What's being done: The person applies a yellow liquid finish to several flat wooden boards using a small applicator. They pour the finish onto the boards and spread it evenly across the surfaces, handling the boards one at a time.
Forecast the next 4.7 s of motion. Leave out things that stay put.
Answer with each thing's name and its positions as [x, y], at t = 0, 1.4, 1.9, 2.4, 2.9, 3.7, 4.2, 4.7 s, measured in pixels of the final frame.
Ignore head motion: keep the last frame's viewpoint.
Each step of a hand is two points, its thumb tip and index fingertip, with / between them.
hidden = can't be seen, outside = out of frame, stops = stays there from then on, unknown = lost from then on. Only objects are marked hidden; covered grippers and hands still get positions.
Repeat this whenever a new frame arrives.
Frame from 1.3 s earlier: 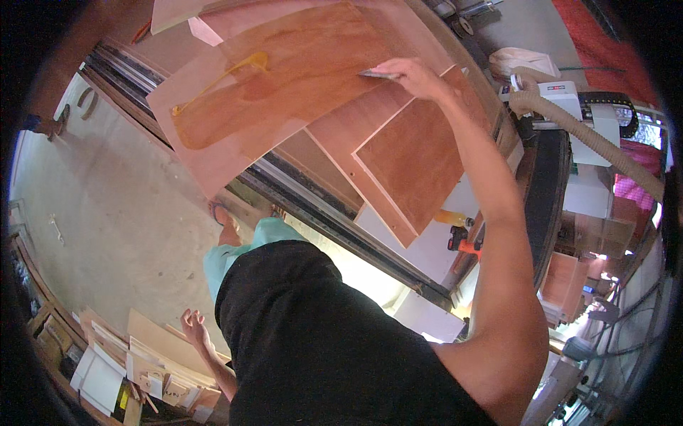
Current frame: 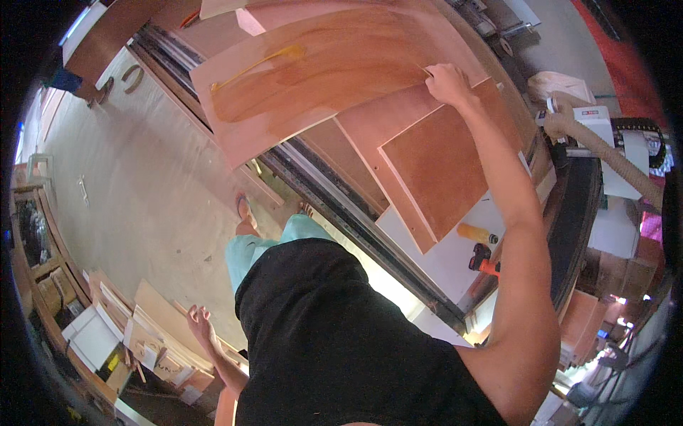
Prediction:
small flat spreader: [427, 71] hidden [305, 45] [317, 145] [326, 56] [261, 127] [321, 67] [241, 164]
plywood board coated with yellow finish: [320, 69] [320, 69] [320, 69] [320, 69] [320, 69] [305, 78] [303, 83] [311, 80]
left hand: [199, 310]/[195, 306] [184, 296]/[182, 291] [187, 267]/[190, 261] [209, 164]/[220, 161] [209, 162]/[217, 155] [205, 160]/[216, 153] [206, 139]/[222, 137] [207, 141]/[226, 137]
right hand: [429, 74]/[428, 71] [313, 137]/[309, 136] [319, 44]/[301, 44] [336, 134]/[315, 133] [337, 67]/[321, 64] [285, 129]/[273, 121] [326, 73]/[322, 68] [250, 168]/[242, 155]

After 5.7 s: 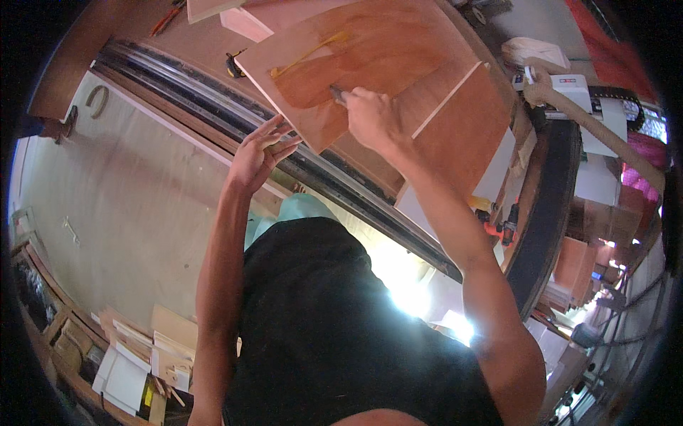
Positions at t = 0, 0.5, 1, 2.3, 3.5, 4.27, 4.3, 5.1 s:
small flat spreader: [338, 95] [324, 92] [317, 107] [311, 80] [276, 66] [291, 156] [294, 140] [322, 34]
left hand: [278, 132]/[283, 116] [204, 200]/[198, 182] [198, 256]/[198, 249] [183, 265]/[183, 260] [183, 243]/[184, 236] [177, 265]/[178, 260] [176, 263]/[177, 259] [206, 299]/[207, 294]
right hand: [349, 107]/[345, 101] [338, 117]/[329, 109] [333, 120]/[330, 116] [328, 87]/[314, 78] [284, 78]/[289, 78] [306, 153]/[312, 153] [309, 136]/[317, 138] [322, 44]/[330, 45]

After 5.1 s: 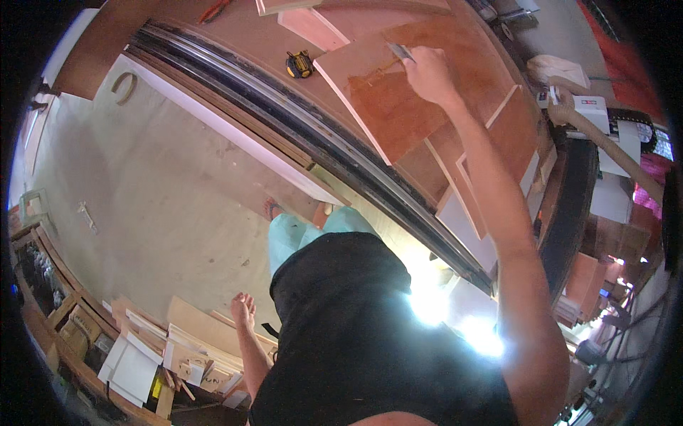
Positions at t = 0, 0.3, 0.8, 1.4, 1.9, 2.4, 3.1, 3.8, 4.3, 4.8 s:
small flat spreader: [400, 52] [395, 52] [387, 51] [378, 50] [392, 38] [388, 57] [339, 55] [359, 21] [415, 66] [367, 37]
left hand: [240, 296]/[240, 291] [244, 292]/[243, 287] [238, 282]/[237, 278] [223, 280]/[223, 276] [176, 196]/[180, 193] [173, 171]/[178, 172] [176, 156]/[182, 155] [172, 163]/[176, 162] [167, 185]/[171, 184] [168, 188]/[172, 187]
right hand: [401, 62]/[405, 64] [367, 83]/[371, 84] [388, 62]/[390, 63] [385, 63]/[387, 66] [389, 52]/[395, 58] [390, 64]/[395, 69] [355, 61]/[363, 66] [358, 17]/[358, 21] [407, 70]/[410, 74] [360, 43]/[367, 53]

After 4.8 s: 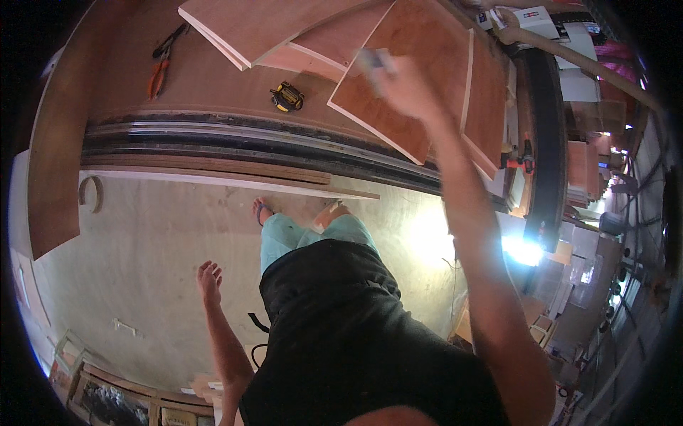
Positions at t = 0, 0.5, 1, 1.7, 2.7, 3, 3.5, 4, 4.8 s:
small flat spreader: [374, 67] [394, 139] [357, 129] [400, 39] [429, 63] [429, 74] [394, 76] [385, 22] [390, 59]
left hand: [210, 265]/[210, 261] [214, 278]/[214, 275] [210, 265]/[210, 262] [259, 294]/[257, 290] [217, 278]/[215, 274] [230, 286]/[229, 283] [222, 287]/[221, 284] [204, 273]/[202, 269] [228, 300]/[227, 297]
right hand: [373, 77]/[377, 81] [401, 142]/[400, 140] [372, 143]/[370, 137] [402, 52]/[401, 51] [431, 68]/[432, 71] [427, 73]/[432, 78] [400, 78]/[408, 80] [379, 12]/[375, 12] [381, 37]/[384, 42]

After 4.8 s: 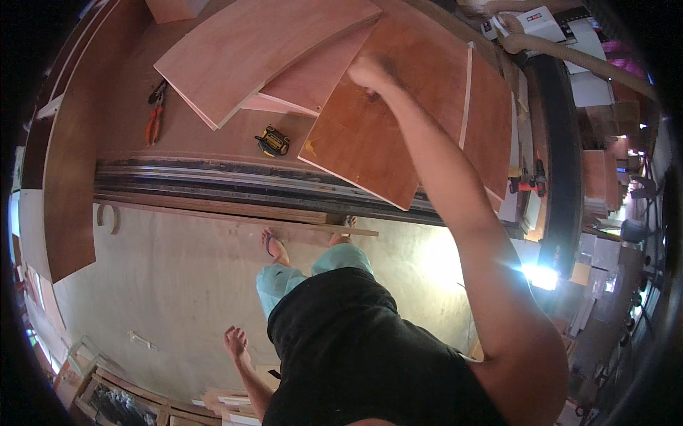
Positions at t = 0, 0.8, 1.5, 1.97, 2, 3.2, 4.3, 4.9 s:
small flat spreader: [369, 92] [412, 53] [371, 43] [367, 42] [350, 45] [356, 58] [344, 103] [409, 94]
right hand: [355, 68]/[361, 73] [404, 58]/[404, 58] [382, 42]/[386, 38] [361, 44]/[364, 45] [355, 46]/[358, 45] [370, 68]/[368, 66] [357, 109]/[354, 106] [417, 99]/[411, 96]

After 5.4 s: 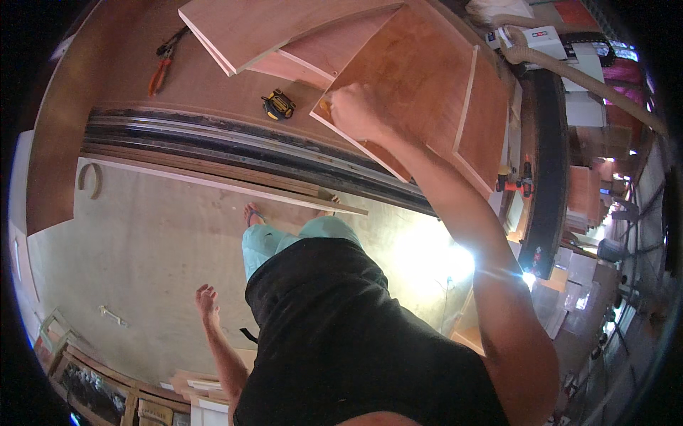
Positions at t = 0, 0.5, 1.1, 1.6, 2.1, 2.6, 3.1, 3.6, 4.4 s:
small flat spreader: [328, 103] [432, 79] [417, 68] [374, 167] [422, 125] [375, 129] [421, 113] [418, 105] [427, 168]
left hand: [208, 289]/[207, 284] [218, 302]/[216, 297] [265, 308]/[261, 301] [254, 295]/[249, 289] [249, 304]/[243, 298] [253, 308]/[247, 300] unknown
right hand: [339, 110]/[341, 109] [434, 83]/[430, 75] [422, 78]/[423, 80] [391, 156]/[384, 153] [429, 123]/[425, 120] [391, 141]/[388, 139] [430, 126]/[420, 117] [430, 115]/[428, 113] [439, 170]/[426, 165]

